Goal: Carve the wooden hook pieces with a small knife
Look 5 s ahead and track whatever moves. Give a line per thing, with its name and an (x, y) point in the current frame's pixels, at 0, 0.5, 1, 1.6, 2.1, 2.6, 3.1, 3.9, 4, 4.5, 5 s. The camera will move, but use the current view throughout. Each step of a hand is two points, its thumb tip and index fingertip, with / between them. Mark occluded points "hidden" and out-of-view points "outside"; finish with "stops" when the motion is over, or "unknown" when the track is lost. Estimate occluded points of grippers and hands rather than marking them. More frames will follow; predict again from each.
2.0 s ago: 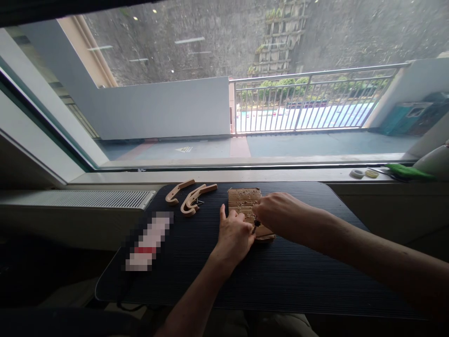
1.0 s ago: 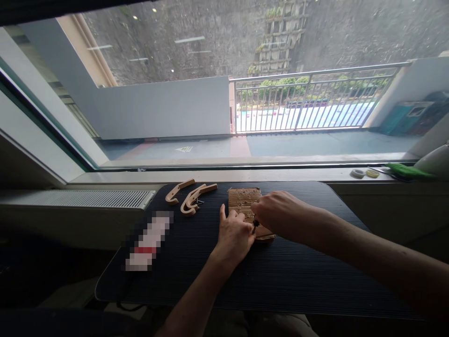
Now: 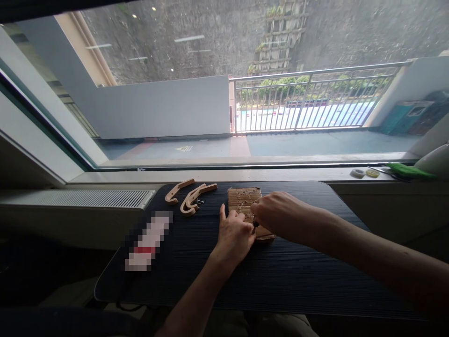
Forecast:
small black-handled tool: (255, 224) (255, 225) (257, 222) (257, 225) (256, 224) (255, 225) (255, 224) (263, 214) (266, 214) (255, 202) (239, 214)
brown cardboard sheet: (249, 213) (249, 213) (249, 213) (249, 213) (249, 213) (249, 213) (249, 213) (239, 239) (237, 251) (244, 262) (256, 274)
curved wooden hook piece: (257, 237) (257, 237) (257, 237) (257, 238) (257, 237) (256, 238) (257, 237) (256, 224) (250, 218) (240, 218) (232, 229)
left hand: (256, 233)/(252, 236) (255, 232)/(253, 236) (255, 234)/(253, 234) (254, 233)/(252, 235) (255, 235)/(252, 235) (254, 233)/(252, 235) (256, 233)/(252, 235) (242, 235)/(241, 228) (235, 225)/(233, 213) (234, 224)/(224, 204) (237, 234)/(235, 225)
right hand: (266, 216)/(266, 225) (265, 223)/(258, 230) (265, 215)/(268, 222) (270, 221)/(265, 230) (267, 218)/(270, 227) (269, 221)/(266, 230) (264, 218)/(267, 227) (267, 213)/(267, 216) (271, 211)/(269, 213) (253, 204)/(253, 203) (240, 214)/(241, 216)

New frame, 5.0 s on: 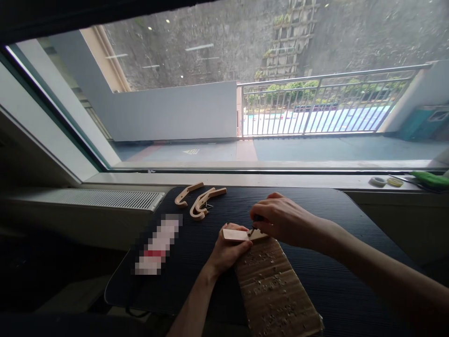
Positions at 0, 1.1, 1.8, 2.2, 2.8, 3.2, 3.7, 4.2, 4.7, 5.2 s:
small black-handled tool: (255, 222) (245, 229) stops
left hand: (250, 242)/(248, 232) (246, 241)/(240, 226) (246, 241)/(245, 237) stops
right hand: (256, 221)/(257, 224) (250, 230)/(247, 234) (249, 225)/(249, 225) (256, 229)/(253, 235) (251, 224)/(249, 226) (254, 226)/(251, 230) (251, 224)/(252, 223) (255, 223)/(256, 229) (251, 223)/(252, 220) (253, 224)/(255, 230)

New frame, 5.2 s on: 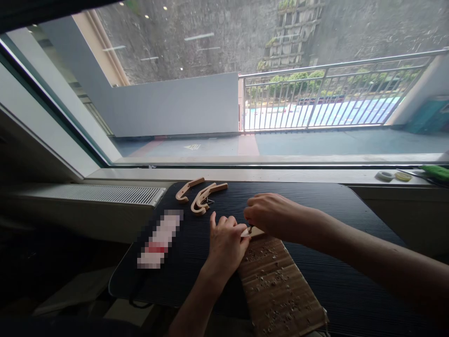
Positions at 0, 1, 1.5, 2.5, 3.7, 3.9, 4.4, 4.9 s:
small black-handled tool: (250, 226) (251, 225) (250, 229) (253, 215) (257, 207) (258, 213) stops
curved wooden hook piece: (250, 232) (250, 232) (249, 233) (256, 223) stops
left hand: (248, 236)/(247, 234) (249, 237)/(247, 234) (249, 237)/(247, 235) (257, 227)/(252, 221) stops
right hand: (255, 220)/(256, 226) (258, 221)/(256, 226) (244, 219)/(250, 220) (247, 202)/(254, 203) (254, 203)/(258, 202) (259, 207)/(263, 212) (254, 203)/(258, 206) (260, 210)/(259, 208)

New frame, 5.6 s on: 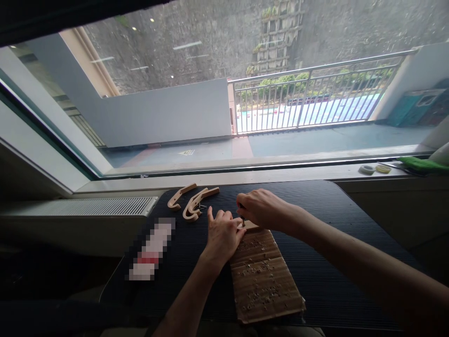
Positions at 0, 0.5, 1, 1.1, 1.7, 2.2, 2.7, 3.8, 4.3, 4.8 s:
right hand: (240, 209)/(243, 208) (246, 215)/(248, 216) (241, 212)/(243, 212) (238, 212)/(242, 210) (246, 213)/(249, 216) (238, 210)/(241, 207) (243, 212)/(245, 215) (239, 208)/(240, 207) stops

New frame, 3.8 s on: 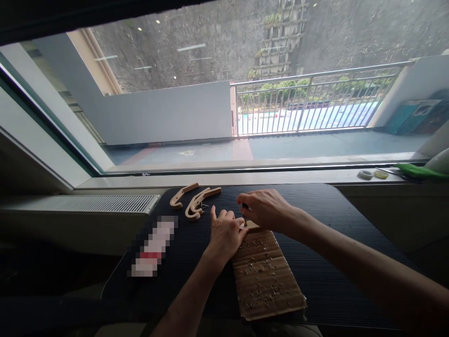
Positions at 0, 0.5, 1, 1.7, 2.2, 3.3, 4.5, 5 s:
small black-handled tool: (245, 211) (246, 217) (246, 217) (246, 217) (245, 220) (245, 220) (241, 209) (245, 215)
right hand: (244, 207)/(245, 206) (244, 210)/(247, 209) (242, 207)/(248, 206) (247, 212)/(249, 212) (243, 206)/(248, 208) (241, 206)/(248, 209) (236, 206)/(243, 206) (247, 212)/(249, 215)

